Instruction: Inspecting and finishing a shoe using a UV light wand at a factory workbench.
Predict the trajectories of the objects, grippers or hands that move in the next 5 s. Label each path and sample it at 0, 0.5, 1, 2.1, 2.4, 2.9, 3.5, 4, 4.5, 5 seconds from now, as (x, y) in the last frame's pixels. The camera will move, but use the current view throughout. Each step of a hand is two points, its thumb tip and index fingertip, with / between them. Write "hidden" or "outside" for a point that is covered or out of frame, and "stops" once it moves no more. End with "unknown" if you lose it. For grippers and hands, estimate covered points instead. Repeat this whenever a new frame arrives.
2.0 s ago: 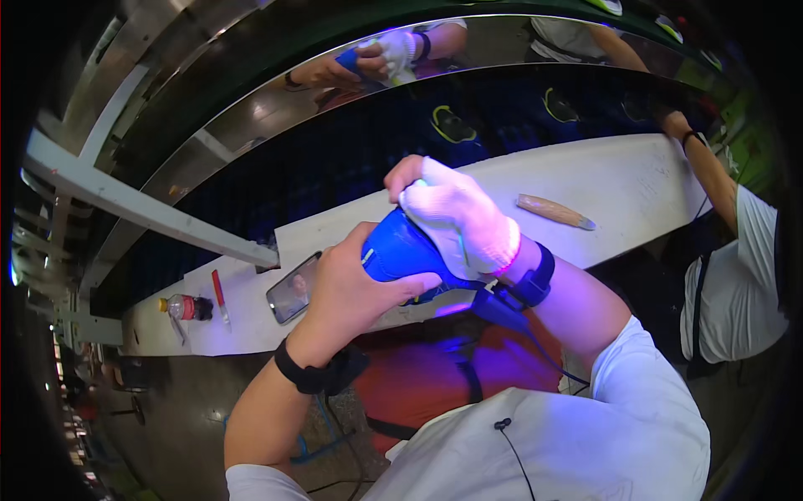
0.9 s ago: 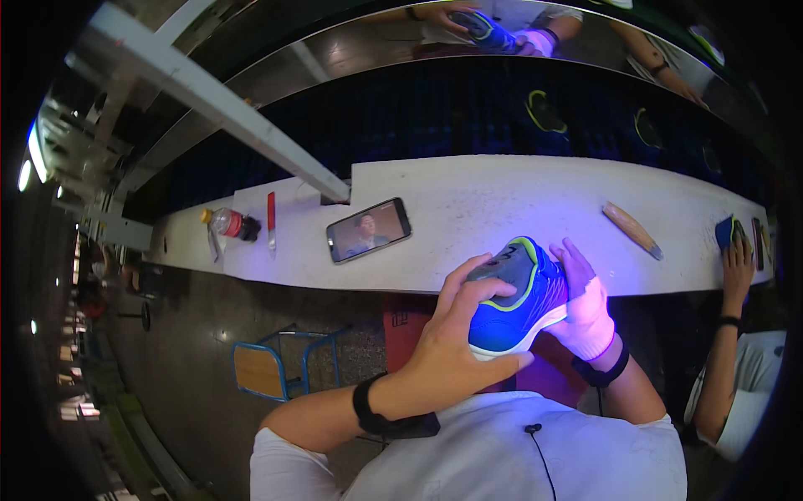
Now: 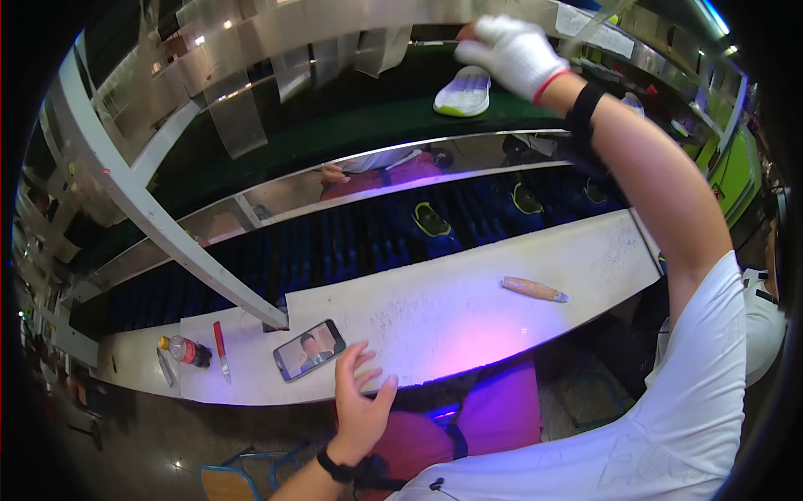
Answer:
blue laced shoe upper: (433, 223) (421, 224) (439, 314) (467, 336) (467, 346) (469, 362) (445, 361) (408, 367) (396, 370) (481, 354)
white and lime shoe sole: (463, 94) (451, 97) (474, 115) (492, 374) (485, 385) (490, 404) (450, 409) (412, 410) (407, 403) (505, 393)
left hand: (394, 380)/(363, 341) (447, 212)/(410, 224) (413, 316)/(425, 315) (467, 381)/(457, 371) (484, 411)/(456, 391) (487, 430)/(457, 414) (414, 412)/(409, 397) (397, 429)/(391, 391) (396, 412)/(358, 367) (472, 403)/(464, 373)
right hand: (465, 55)/(471, 37) (452, 105)/(461, 97) (481, 134)/(490, 117) (501, 381)/(510, 357) (489, 399)/(506, 373) (482, 423)/(509, 387) (447, 410)/(466, 392) (437, 381)/(434, 367) (410, 396)/(421, 389) (503, 426)/(507, 363)

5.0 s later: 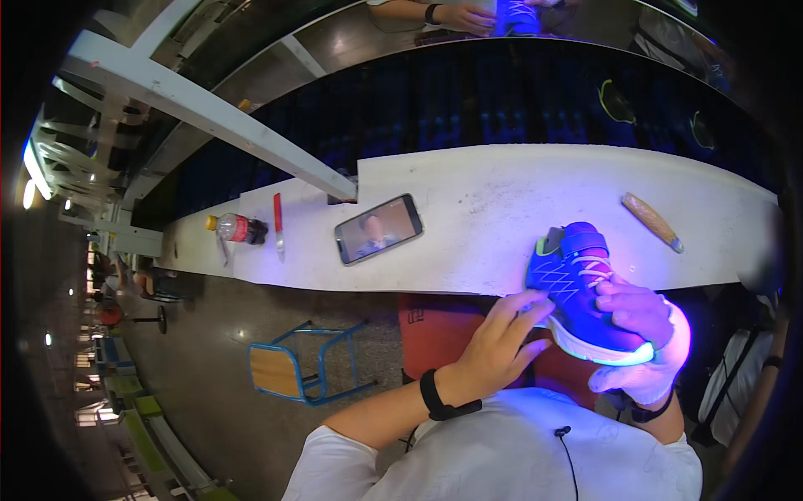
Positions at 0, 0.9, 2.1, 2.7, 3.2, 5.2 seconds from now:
blue laced shoe upper: (581, 288) (604, 280) (575, 268) (545, 214) (646, 274) hidden
white and lime shoe sole: (592, 351) (615, 340) (619, 262) (582, 210) (664, 260) hidden
left hand: (547, 341)/(551, 303) (612, 348)/(594, 317) (582, 314)/(601, 219) (568, 262)/(529, 194) (622, 317)/(627, 246) (509, 263)/(475, 205)
right hand: (575, 395)/(613, 317) (610, 364)/(645, 318) (671, 303)/(625, 192) (586, 161)/(554, 159) (697, 257)/(653, 219) unknown

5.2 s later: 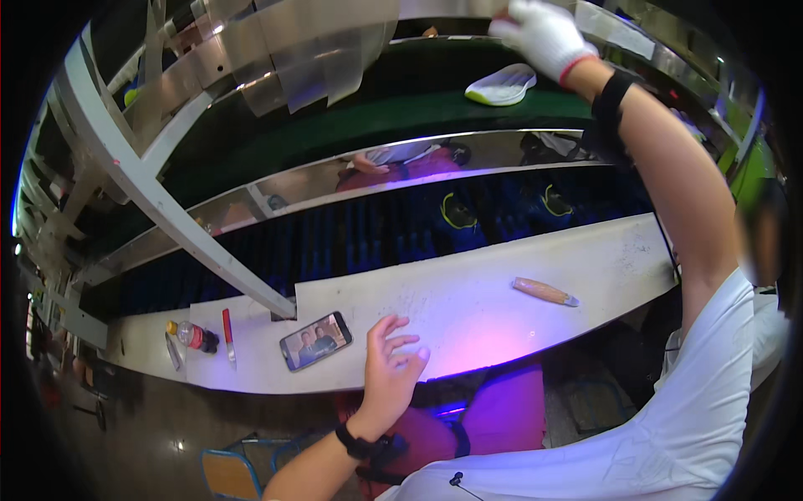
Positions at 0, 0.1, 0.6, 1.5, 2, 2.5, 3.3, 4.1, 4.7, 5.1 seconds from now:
blue laced shoe upper: (458, 214) (458, 214) (450, 215) (450, 297) (460, 331) (486, 346) (480, 349) (415, 362) (426, 362) (497, 349)
white and lime shoe sole: (501, 86) (480, 91) (492, 81) (542, 317) (525, 370) (486, 397) (464, 411) (400, 415) (415, 415) (506, 407)
left hand: (427, 353)/(395, 314) (442, 326)/(411, 288) (471, 212)/(434, 219) (477, 304)/(453, 290) (478, 356)/(459, 342) (480, 416)/(455, 397) (453, 408)/(448, 374) (398, 422)/(387, 368) (402, 421)/(393, 362) (484, 406)/(472, 380)
right hand: (501, 29)/(507, 13) (477, 86)/(494, 79) (496, 82)/(500, 78) (580, 311)/(588, 292) (545, 370)/(550, 346) (491, 408)/(513, 380) (463, 409)/(491, 386) (429, 393)/(444, 375) (431, 396)/(451, 375) (499, 426)/(503, 373)

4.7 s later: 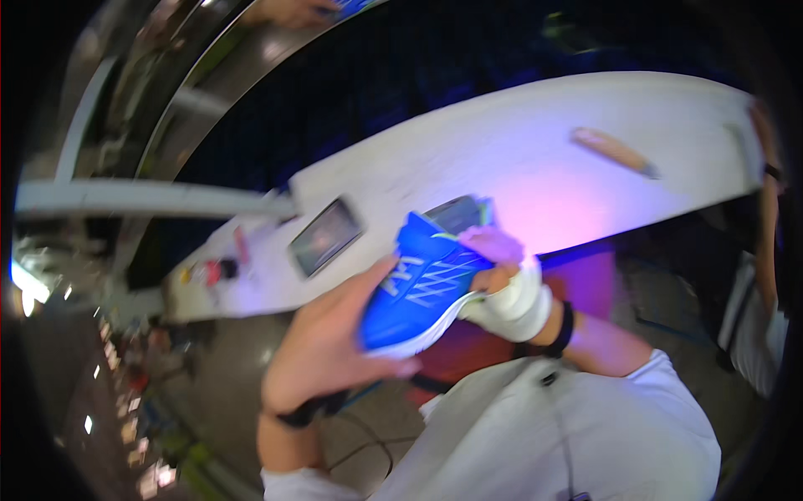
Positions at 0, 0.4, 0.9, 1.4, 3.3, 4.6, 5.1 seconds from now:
blue laced shoe upper: (427, 276) (531, 259) (559, 241) (557, 217) (590, 263) hidden hidden
white and lime shoe sole: (433, 333) (549, 333) (586, 302) (562, 255) (621, 241) hidden hidden
left hand: (412, 350)/(391, 270) (521, 318)/(504, 285) (582, 309)/(551, 281) (537, 265)/(534, 238) (587, 309)/(574, 225) (465, 335)/(404, 275) (486, 153)/(442, 104)
right hand: (454, 301)/(476, 276) (532, 377)/(542, 303) (585, 328)/(610, 275) (591, 278)/(605, 251) (665, 241)/(575, 177) unknown

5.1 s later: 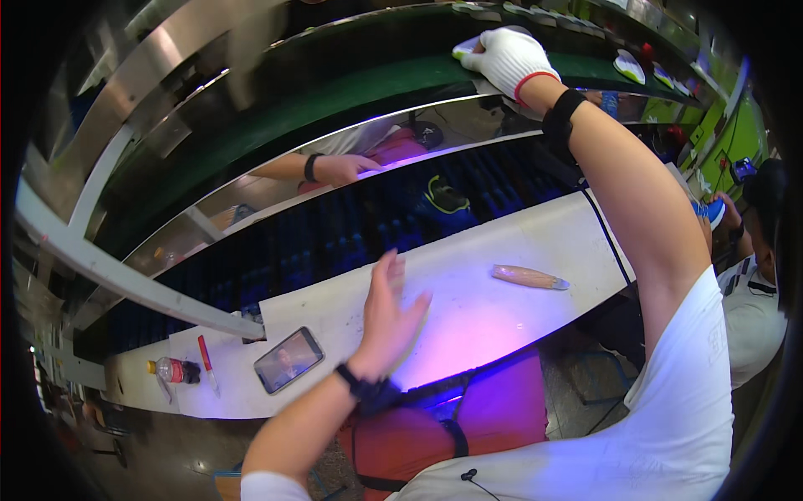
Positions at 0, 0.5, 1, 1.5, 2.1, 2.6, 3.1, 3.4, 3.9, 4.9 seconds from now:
blue laced shoe upper: (445, 200) (382, 216) (394, 344) (433, 333) (430, 380) (431, 401) (411, 400) (388, 403) (364, 408) (463, 374)
white and lime shoe sole: (474, 49) (429, 48) (442, 106) (531, 333) (454, 418) (456, 454) (429, 453) (388, 460) (374, 453) (496, 418)
left hand: (425, 294)/(390, 254) (411, 203)/(401, 214) (375, 349)/(362, 327) (450, 349)/(422, 317) (447, 444)/(419, 424) (455, 468)/(413, 461) (402, 460)/(397, 440) (411, 474)/(381, 431) (363, 467)/(344, 432) (467, 418)/(447, 402)
right hand: (462, 60)/(481, 60) (454, 60)/(465, 60) (465, 120)/(455, 100) (565, 336)/(569, 310) (462, 429)/(480, 400) (458, 466)/(481, 434) (429, 446)/(446, 423) (415, 434)/(418, 420) (401, 418)/(411, 402) (488, 458)/(487, 394)

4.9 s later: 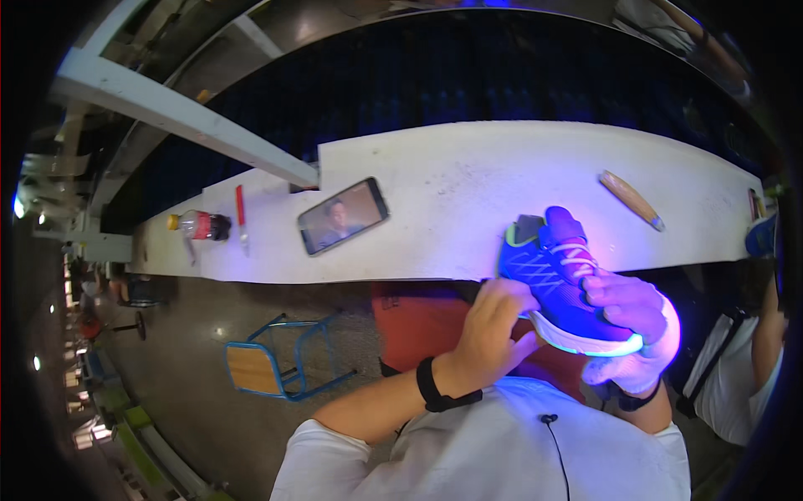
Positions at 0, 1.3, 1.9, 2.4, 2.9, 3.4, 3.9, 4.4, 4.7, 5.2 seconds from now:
blue laced shoe upper: (562, 278) (491, 221) (498, 213) (592, 209) (586, 305) (479, 270) hidden hidden hidden hidden
white and lime shoe sole: (580, 343) (563, 246) (589, 197) (616, 202) (610, 337) (502, 305) hidden hidden hidden hidden
left hand: (541, 334)/(532, 307) (520, 271)/(529, 186) (526, 260)/(494, 186) (598, 255)/(550, 188) (561, 325)/(578, 270) (467, 317)/(445, 262) (484, 354)/(466, 297) outside outside outside
right hand: (567, 391)/(602, 309) (637, 229)/(600, 229) (627, 146)/(587, 146) (634, 175)/(596, 164) (599, 356)/(613, 263) (525, 295)/(523, 232) (734, 203)/(727, 196) (569, 3)/outside (580, 212)/(584, 196) (580, 211)/(590, 193)

